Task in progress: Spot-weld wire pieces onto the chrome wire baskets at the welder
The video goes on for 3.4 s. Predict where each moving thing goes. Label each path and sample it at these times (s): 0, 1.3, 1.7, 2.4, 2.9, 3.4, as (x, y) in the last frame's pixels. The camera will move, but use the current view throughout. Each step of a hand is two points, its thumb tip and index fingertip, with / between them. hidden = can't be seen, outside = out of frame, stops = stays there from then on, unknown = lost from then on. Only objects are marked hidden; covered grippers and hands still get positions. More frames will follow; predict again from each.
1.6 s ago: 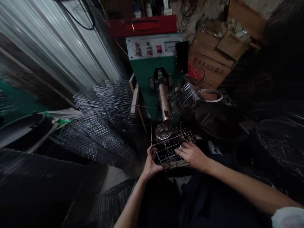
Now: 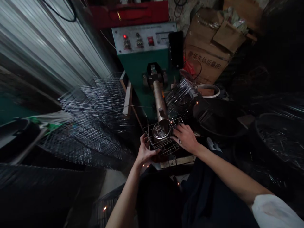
chrome wire basket: (166, 139) (176, 154) (174, 160) (173, 146) (172, 144) (169, 138)
right hand: (172, 136)/(174, 134) (196, 151)/(197, 150) (178, 163)/(177, 163) (178, 151)/(172, 148) (174, 147)/(174, 143) (172, 138)/(173, 134)

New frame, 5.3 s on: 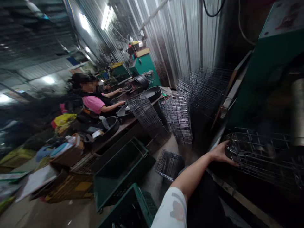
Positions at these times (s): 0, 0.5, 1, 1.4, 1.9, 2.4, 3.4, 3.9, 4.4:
chrome wire basket: (264, 158) (270, 200) (290, 201) (286, 185) (288, 184) (281, 179) (272, 159) (266, 158) (266, 159)
left hand: (239, 168)/(232, 141) (235, 192)/(240, 161) (268, 201)/(277, 171) (268, 195)/(269, 168) (270, 189)/(271, 163) (271, 182)/(269, 155) (267, 158)/(262, 133) (230, 169)/(223, 136) (237, 169)/(232, 144)

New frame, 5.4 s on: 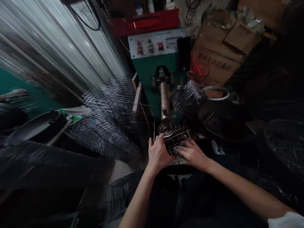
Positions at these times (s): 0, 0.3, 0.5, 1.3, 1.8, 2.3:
chrome wire basket: (176, 146) (176, 145) (174, 143) (171, 138) (169, 134) (169, 134)
left hand: (173, 153)/(166, 134) (174, 150)/(165, 132) (174, 148)/(165, 130) (169, 137)/(162, 123) (168, 133)/(159, 117) (166, 133)/(159, 116)
right hand: (179, 153)/(174, 149) (178, 150)/(173, 146) (178, 147)/(172, 144) (174, 137)/(173, 134) (174, 129)/(176, 129) (174, 129)/(177, 128)

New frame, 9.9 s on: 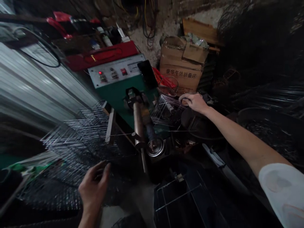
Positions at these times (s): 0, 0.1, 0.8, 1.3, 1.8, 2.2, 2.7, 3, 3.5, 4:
chrome wire basket: (183, 203) (183, 203) (183, 203) (183, 203) (183, 203) (193, 218) (196, 222) (198, 225) outside outside
rectangular wire frame: (186, 119) (188, 121) (208, 143) outside outside outside outside outside outside outside
left hand: (110, 163)/(106, 160) (110, 154)/(107, 151) (103, 151)/(103, 150) outside outside outside outside/(162, 221) outside/(164, 221) outside unknown

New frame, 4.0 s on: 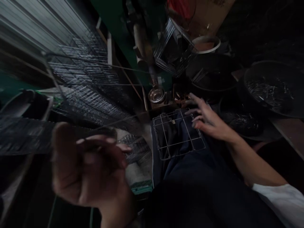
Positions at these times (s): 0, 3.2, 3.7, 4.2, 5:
rectangular wire frame: hidden (205, 71) (234, 53) (182, 134) (182, 136)
right hand: (193, 122)/(191, 95) (211, 70)/(211, 70) outside/(303, 65) (202, 125)/(198, 120) (199, 127)/(196, 122)

